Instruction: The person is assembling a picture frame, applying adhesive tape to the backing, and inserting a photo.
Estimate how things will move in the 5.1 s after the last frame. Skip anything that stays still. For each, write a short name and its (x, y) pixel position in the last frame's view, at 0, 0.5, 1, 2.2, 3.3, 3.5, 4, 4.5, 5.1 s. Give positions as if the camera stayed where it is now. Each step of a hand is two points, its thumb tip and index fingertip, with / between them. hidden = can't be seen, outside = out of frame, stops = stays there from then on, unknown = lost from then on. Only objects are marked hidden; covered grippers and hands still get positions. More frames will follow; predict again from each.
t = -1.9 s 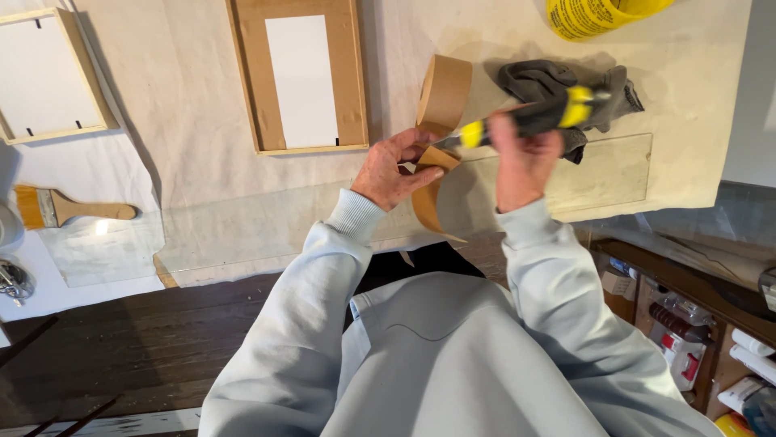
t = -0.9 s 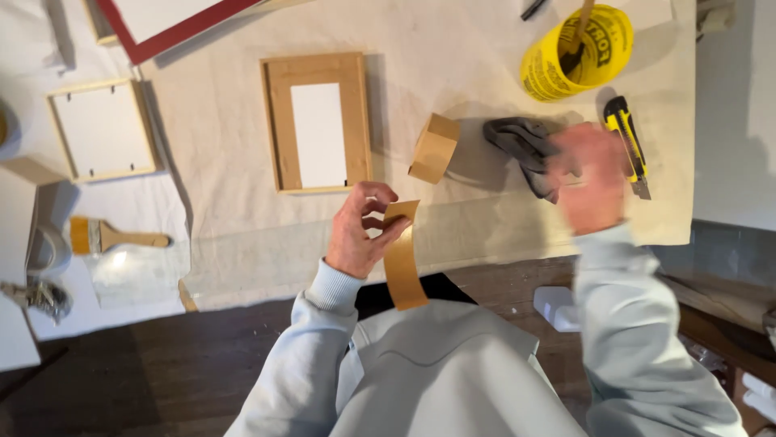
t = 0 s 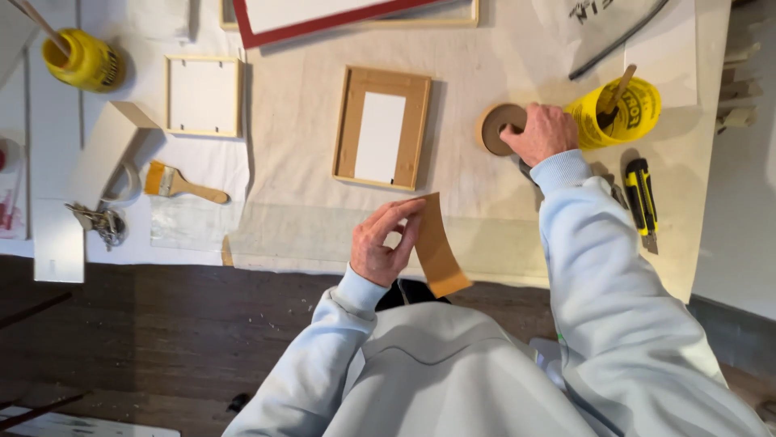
strip of brown paper tape: (435, 246) (450, 252) (464, 257) (401, 219) (401, 219) (401, 219) (388, 229) (397, 234) (406, 240)
black foam brush with wooden handle: (615, 96) (615, 96) (615, 96) (624, 91) (706, 103) (613, 206) (390, 230) (413, 239) (401, 242)
left hand: (419, 217)/(425, 203) (423, 219)/(445, 201) (420, 228)/(427, 227) (605, 156)/(602, 71) (608, 158)/(581, 69) (493, 235)/(491, 215) (377, 265)/(366, 235) (370, 255)/(374, 236) (367, 255)/(376, 235)
right hand: (509, 128)/(531, 125) (447, 233)/(447, 207) (466, 247)/(473, 230) (616, 97)/(629, 90) (743, 186)/(732, 175) (655, 225)/(664, 232) (404, 235)/(408, 232) (424, 241)/(428, 240) (408, 243)/(411, 239)

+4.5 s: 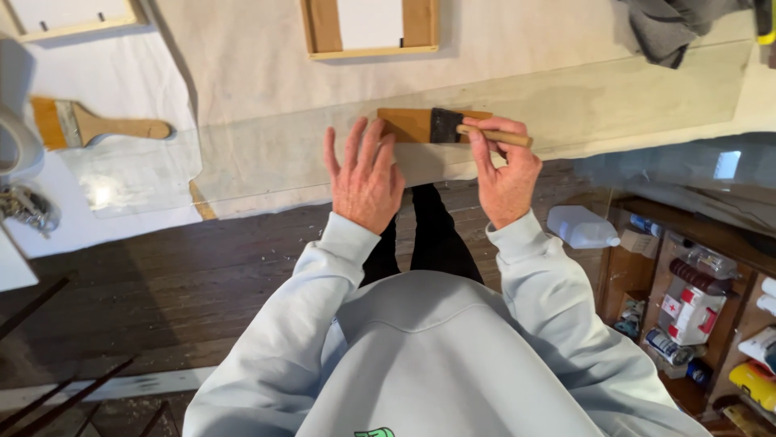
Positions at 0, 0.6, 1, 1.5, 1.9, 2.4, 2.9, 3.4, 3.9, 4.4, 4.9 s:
strip of brown paper tape: (427, 126) (441, 132) (436, 134) (439, 130) (435, 127) (402, 127) (411, 130) (423, 129) (423, 137) (436, 131) (426, 135)
black foam brush with wooden handle: (478, 131) (456, 140) (473, 143) (529, 140) (573, 137) (361, 135) (389, 142) (376, 131) outside outside outside
left hand: (392, 164)/(391, 137) (387, 165)/(395, 135) (388, 168)/(395, 137) (385, 161)/(391, 132) (405, 157)/(401, 136) (475, 176)/(449, 137) (463, 172)/(449, 134) (466, 172)/(450, 137) (454, 183)/(445, 142) (465, 170)/(454, 123) (442, 171)/(418, 124)
right hand: (473, 128)/(478, 124) (448, 137)/(452, 129) (466, 134)/(462, 130) (514, 136)/(512, 133) (560, 131)/(563, 126) (381, 135)/(403, 121) (410, 141)/(419, 132) (392, 125)/(406, 117) outside outside (471, 125)/(473, 123)

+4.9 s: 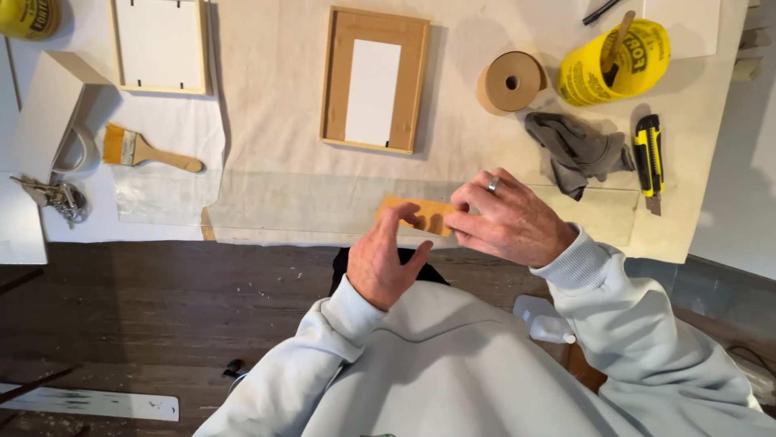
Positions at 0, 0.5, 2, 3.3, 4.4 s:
strip of brown paper tape: (421, 216) (384, 208) (380, 209) (386, 152) (389, 150)
left hand: (428, 246)/(417, 207) (351, 224)/(346, 178) (328, 204)/(330, 159) (338, 147)/(339, 111) (341, 146)/(343, 110)
right hand: (454, 217)/(455, 216) (424, 220)/(424, 217) (429, 246)/(425, 233) (432, 163)/(435, 158) (432, 165)/(438, 157)

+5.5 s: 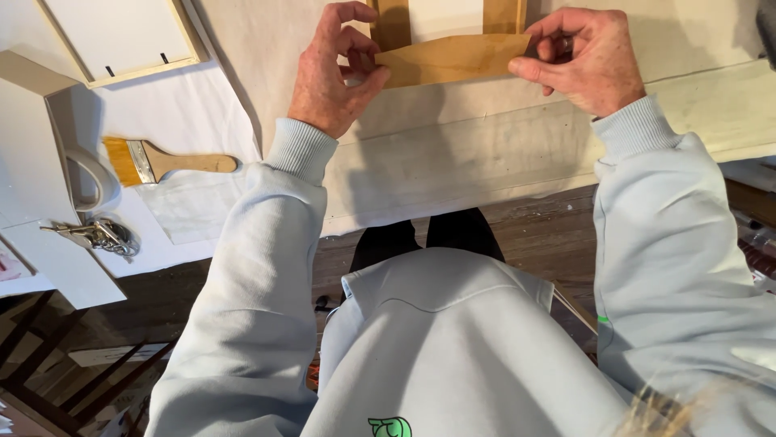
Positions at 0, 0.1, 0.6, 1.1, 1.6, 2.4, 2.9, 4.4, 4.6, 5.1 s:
left hand: (379, 79)/(372, 18) (381, 78)/(373, 17) (380, 84)/(373, 16) (383, 80)/(358, 33) (367, 85)/(348, 61) (375, 89)/(367, 93) (365, 64)/(347, 67) outside outside (347, 49)/outside
right hand: (517, 67)/(527, 42) (517, 68)/(527, 43) (515, 67)/(527, 43) (518, 66)/(530, 41) (549, 52)/(572, 10) (519, 77)/(542, 42) (522, 45)/(545, 18) outside outside (529, 19)/outside

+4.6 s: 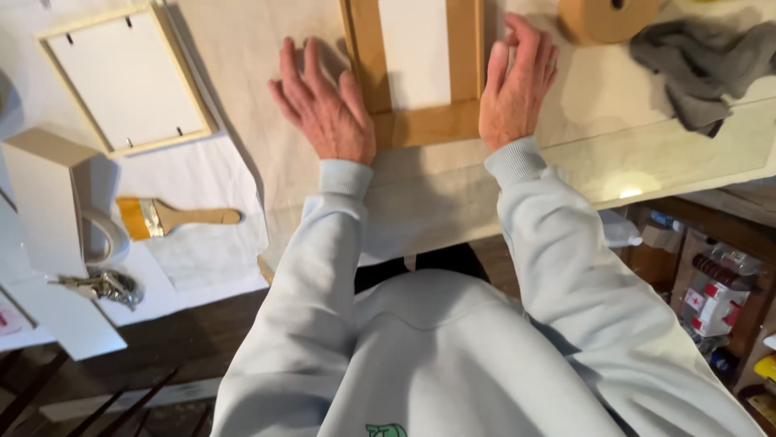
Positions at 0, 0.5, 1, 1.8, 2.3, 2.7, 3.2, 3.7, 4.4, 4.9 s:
yellow and black utility knife: hidden hidden hidden outside outside outside outside (702, 55) (472, 167) (459, 161)
left hand: (345, 74)/(313, 40) (346, 119)/(315, 78) (395, 179)/(383, 138) (383, 273)/(380, 268) (421, 252)/(462, 265) (586, 379)/(594, 291) (419, 189)/(402, 153) (431, 134)/(425, 120) (436, 127)/(430, 105) (433, 122)/(428, 112)
right hand: (497, 49)/(504, 18) (499, 92)/(499, 73) (417, 189)/(399, 147) (556, 236)/(562, 211) (562, 246)/(531, 249) (618, 282)/(559, 203) outside unknown

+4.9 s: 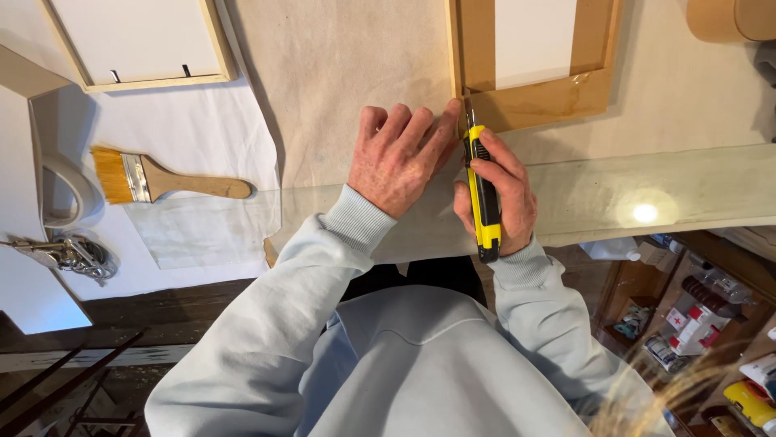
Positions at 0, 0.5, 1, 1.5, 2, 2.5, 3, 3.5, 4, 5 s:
yellow and black utility knife: (483, 186) (481, 185) (476, 184) (477, 186) (476, 196) (478, 211) (485, 223) (507, 232) (497, 213) (489, 214)
left hand: (454, 125)/(451, 111) (457, 125)/(456, 107) (443, 118)/(459, 99) (432, 114)/(458, 97) (443, 113)/(456, 95) (451, 118)/(456, 90) (453, 120)/(455, 101) (454, 129)/(463, 121) (450, 127)/(451, 129) (451, 131)/(454, 132)
right hand: (457, 182)/(474, 158) (457, 183)/(468, 159) (453, 174)/(465, 156) (452, 180)/(466, 162) (453, 192)/(467, 173) (454, 207)/(470, 188) (460, 219)/(479, 199) (477, 225)/(496, 204) (459, 209)/(488, 191) (455, 210)/(477, 191)

